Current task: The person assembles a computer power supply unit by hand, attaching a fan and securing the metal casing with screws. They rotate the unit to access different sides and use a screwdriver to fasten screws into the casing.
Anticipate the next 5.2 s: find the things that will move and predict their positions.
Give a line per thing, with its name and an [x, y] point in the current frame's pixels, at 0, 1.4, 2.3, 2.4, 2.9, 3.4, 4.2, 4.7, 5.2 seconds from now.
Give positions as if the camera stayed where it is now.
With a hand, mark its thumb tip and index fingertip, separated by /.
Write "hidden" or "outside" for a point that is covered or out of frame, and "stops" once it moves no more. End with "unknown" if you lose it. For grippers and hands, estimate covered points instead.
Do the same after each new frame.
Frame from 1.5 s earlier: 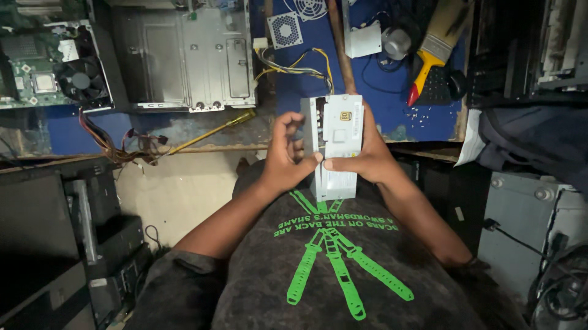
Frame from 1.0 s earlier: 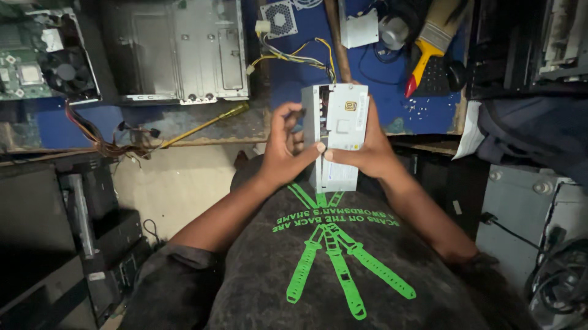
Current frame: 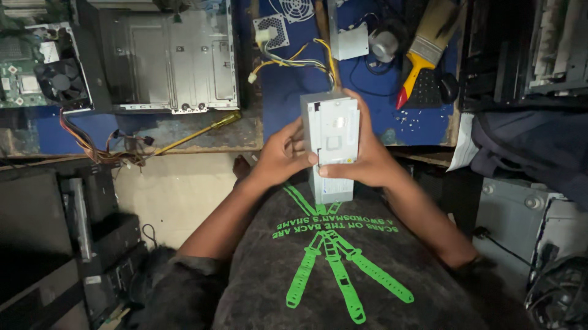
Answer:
grey metal power supply unit: [332, 144] [255, 136] [274, 164] [278, 161] [296, 155] [306, 132] [301, 122] stops
long yellow screwdriver: [197, 135] [197, 135] [197, 135] [197, 135] [197, 135] [197, 135] [169, 142] [152, 143] [200, 102]
left hand: [316, 157]/[310, 114] [253, 111]/[281, 102] [261, 180]/[256, 135] [262, 179]/[253, 139] [274, 167]/[267, 140] [273, 142]/[266, 128] [176, 147]/[180, 143] [150, 159]/[139, 162] [179, 143]/[184, 146]
right hand: [324, 172]/[347, 94] [268, 196]/[286, 144] [298, 194]/[305, 147] [307, 190]/[315, 144] [317, 172]/[321, 137] [318, 146]/[326, 112] [329, 148]/[356, 122] [360, 152]/[372, 142] [436, 124]/[445, 120]

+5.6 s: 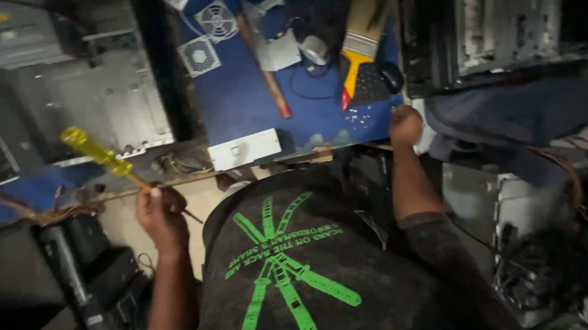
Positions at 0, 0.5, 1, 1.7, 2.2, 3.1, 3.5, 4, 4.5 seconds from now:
long yellow screwdriver: [130, 176] [125, 185] [53, 222] [5, 226] outside [44, 238] [109, 205] [242, 162] [266, 151]
small silver screw: hidden hidden [297, 164] [290, 168] [290, 167] [281, 163] hidden hidden hidden
left hand: [155, 189]/[159, 192] [198, 176]/[193, 171] [210, 169]/[195, 164] [194, 168]/[181, 163] [194, 165]/[179, 159] [220, 180]/[203, 178] [237, 167]/[225, 163] [276, 145]/[281, 133] [279, 142]/[282, 133]
right hand: [395, 103]/[396, 102] [367, 117]/[368, 115] [306, 157]/[301, 153] [299, 169]/[295, 164] [295, 167]/[290, 162] [286, 167]/[281, 156] [293, 149]/[297, 126] [256, 155]/[245, 114] [271, 147]/[261, 117]

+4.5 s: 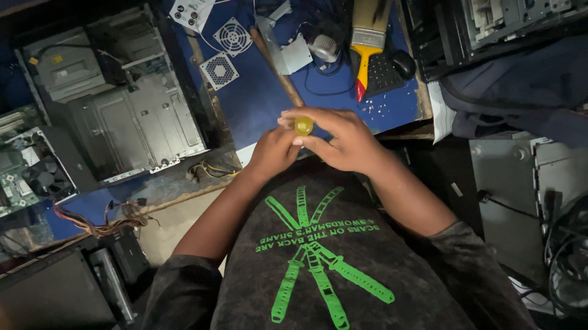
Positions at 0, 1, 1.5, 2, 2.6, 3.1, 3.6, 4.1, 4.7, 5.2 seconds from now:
long yellow screwdriver: [303, 127] [302, 133] [310, 136] [304, 139] [311, 135] [309, 143] [312, 138] [322, 133] [308, 145] [321, 137]
left hand: [302, 141]/[304, 133] [299, 144]/[304, 126] [299, 145]/[307, 127] [298, 143]/[303, 134] [302, 139]/[305, 131] [303, 150]/[300, 135] [277, 163]/[272, 131] [281, 166]/[274, 131] stops
right hand: [298, 139]/[287, 112] [301, 146]/[291, 117] [304, 151]/[296, 120] [293, 150]/[295, 123] [298, 142]/[300, 119] [286, 163]/[308, 161] [305, 144]/[315, 154] [338, 110]/[334, 130] [299, 155]/[325, 161] [353, 122]/[335, 134]

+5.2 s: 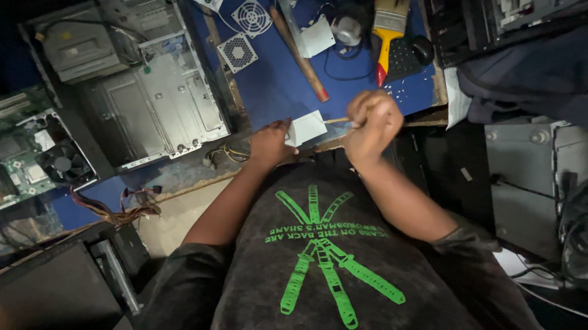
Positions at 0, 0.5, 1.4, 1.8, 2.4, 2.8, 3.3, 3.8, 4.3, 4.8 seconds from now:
long yellow screwdriver: [351, 119] [344, 119] [368, 123] [243, 145] [243, 161] [234, 169] [225, 163] [219, 159] [219, 172] [218, 174]
small silver screw: hidden hidden hidden hidden hidden hidden [330, 130] [323, 132] [321, 125] [317, 124]
left hand: [296, 153]/[289, 118] [296, 154]/[290, 119] [343, 147]/[345, 130] [264, 142]/[276, 137] [259, 156]/[266, 143] [245, 161]/[249, 148] [209, 165]/[219, 149] [203, 160]/[214, 146] [225, 168]/[232, 159] [228, 168]/[236, 158]
right hand: [388, 103]/[363, 116] [349, 111]/[369, 127] [400, 83]/[361, 122] [385, 81]/[385, 78] [419, 77]/[420, 72] [406, 85]/[407, 83] [338, 125]/[332, 128] [331, 130]/[325, 131] [327, 126]/[321, 126] [323, 127]/[316, 124]

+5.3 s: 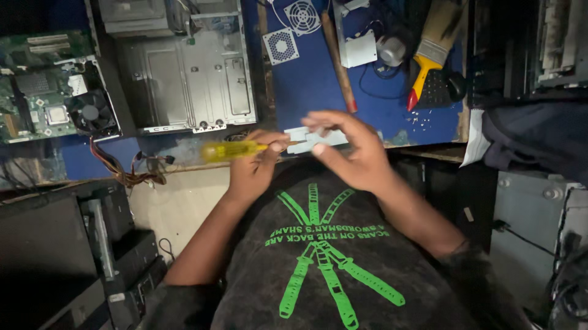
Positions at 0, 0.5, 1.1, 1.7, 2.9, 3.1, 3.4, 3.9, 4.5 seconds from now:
long yellow screwdriver: [253, 148] [291, 142] [293, 138] [295, 139] [311, 146] [305, 138] [304, 142] [315, 158] [320, 133]
left hand: [281, 143]/[286, 139] [291, 151]/[298, 143] [294, 146]/[298, 136] [296, 149]/[296, 139] [300, 150]/[302, 138] [295, 143]/[302, 132] [297, 150]/[301, 136] [300, 159]/[302, 124] [299, 154]/[299, 123]
right hand: [320, 148]/[318, 117] [286, 157]/[275, 127] [288, 151]/[278, 123] [292, 151]/[283, 125] [287, 153]/[303, 130] [285, 155]/[292, 126] [285, 154]/[300, 126] [298, 164]/[303, 152] [301, 110]/[293, 103]

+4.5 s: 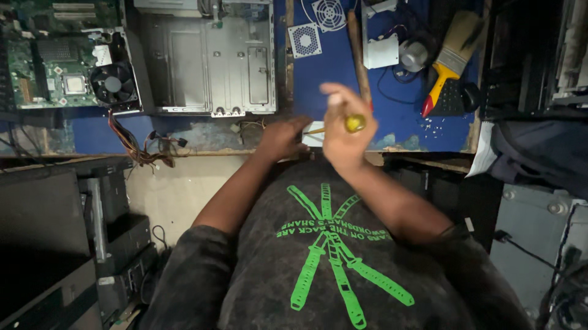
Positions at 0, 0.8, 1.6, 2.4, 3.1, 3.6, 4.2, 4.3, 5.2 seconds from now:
long yellow screwdriver: [340, 126] [334, 151] [345, 133] [386, 153] [374, 150] [363, 148] [279, 148] [275, 150] [273, 145]
left hand: [308, 149]/[311, 118] [306, 147]/[314, 123] [309, 146]/[309, 113] [304, 147]/[299, 117] [292, 137]/[294, 122] [339, 179]/[341, 163] [304, 153]/[307, 148] [300, 152]/[303, 149] [296, 149]/[298, 144]
right hand: [324, 102]/[316, 94] [309, 180]/[341, 157] [330, 117]/[336, 138] [372, 148]/[377, 141] [342, 140]/[351, 101] [340, 142]/[339, 124] [444, 122]/[453, 116] [446, 122]/[456, 115] [440, 117]/[440, 118]

